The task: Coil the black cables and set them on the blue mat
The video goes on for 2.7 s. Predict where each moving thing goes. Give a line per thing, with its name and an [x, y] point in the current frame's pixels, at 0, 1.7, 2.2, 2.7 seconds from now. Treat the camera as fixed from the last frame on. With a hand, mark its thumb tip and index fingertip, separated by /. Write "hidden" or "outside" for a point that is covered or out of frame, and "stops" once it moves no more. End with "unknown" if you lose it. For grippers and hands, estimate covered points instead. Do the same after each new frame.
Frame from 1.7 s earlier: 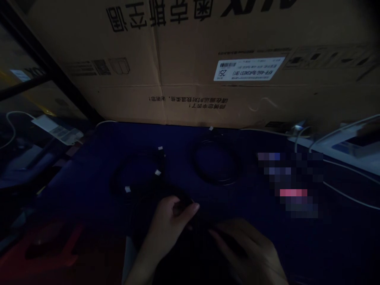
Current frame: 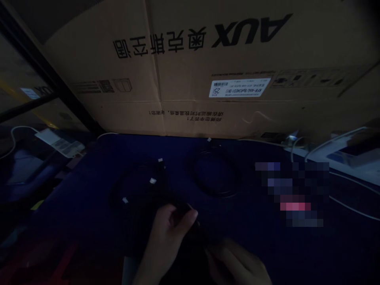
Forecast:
black cable with silver connectors: [163, 226] [171, 230] [178, 234] [175, 227]
left hand: [195, 205]/[192, 210] [203, 219]/[194, 218] [213, 234]/[215, 235] [207, 222]/[204, 221]

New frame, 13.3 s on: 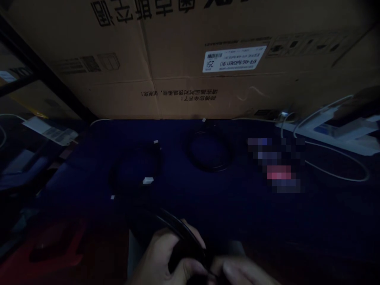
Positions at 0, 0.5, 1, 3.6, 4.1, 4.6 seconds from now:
black cable with silver connectors: [169, 236] [166, 232] [168, 238] [159, 237] [160, 232] [158, 232]
left hand: [199, 264]/[200, 250] [198, 247]/[190, 233] [205, 256]/[194, 236] [188, 239]/[188, 235] [201, 250]/[181, 237] [191, 242]/[187, 229]

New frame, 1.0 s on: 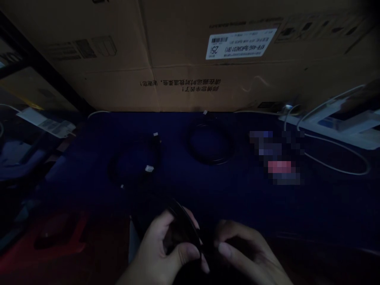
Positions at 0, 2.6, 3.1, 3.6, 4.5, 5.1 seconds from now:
black cable with silver connectors: [167, 228] [158, 227] [160, 222] [157, 223] [153, 227] [160, 228]
left hand: [204, 245]/[193, 226] [187, 229]/[187, 225] [200, 239]/[180, 227] [190, 232]/[186, 220] [184, 229]/[183, 223] [188, 243]/[188, 231]

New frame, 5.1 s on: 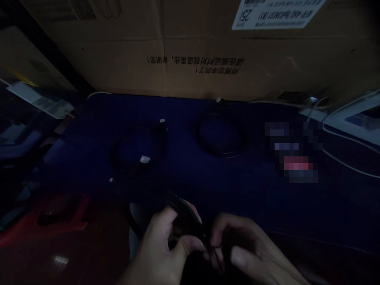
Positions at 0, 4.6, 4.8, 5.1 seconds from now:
black cable with silver connectors: [166, 220] [166, 228] [163, 229] [185, 224]
left hand: [197, 238]/[196, 224] [212, 237]/[201, 230] [205, 234]/[196, 229] [206, 244]/[213, 245]

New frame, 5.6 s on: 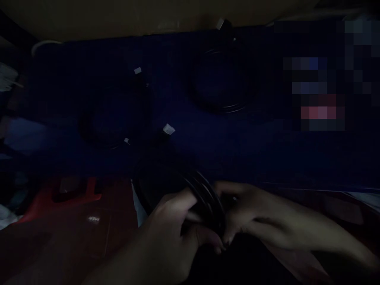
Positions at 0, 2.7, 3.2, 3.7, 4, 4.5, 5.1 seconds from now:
black cable with silver connectors: [181, 194] [189, 87] [192, 101] [196, 100] [195, 94] [196, 98] [200, 95]
left hand: [207, 224]/[224, 215] [232, 77]/[217, 78] [225, 115]/[218, 102] [232, 114]/[221, 105] [244, 88]/[222, 93] [234, 113]/[224, 99] [253, 114]/[238, 106]
right hand: [221, 227]/[222, 256] [246, 127]/[232, 103] [236, 108]/[229, 117] [233, 90]/[232, 112] [240, 92]/[239, 114] [244, 98]/[235, 115] [245, 105]/[229, 121]

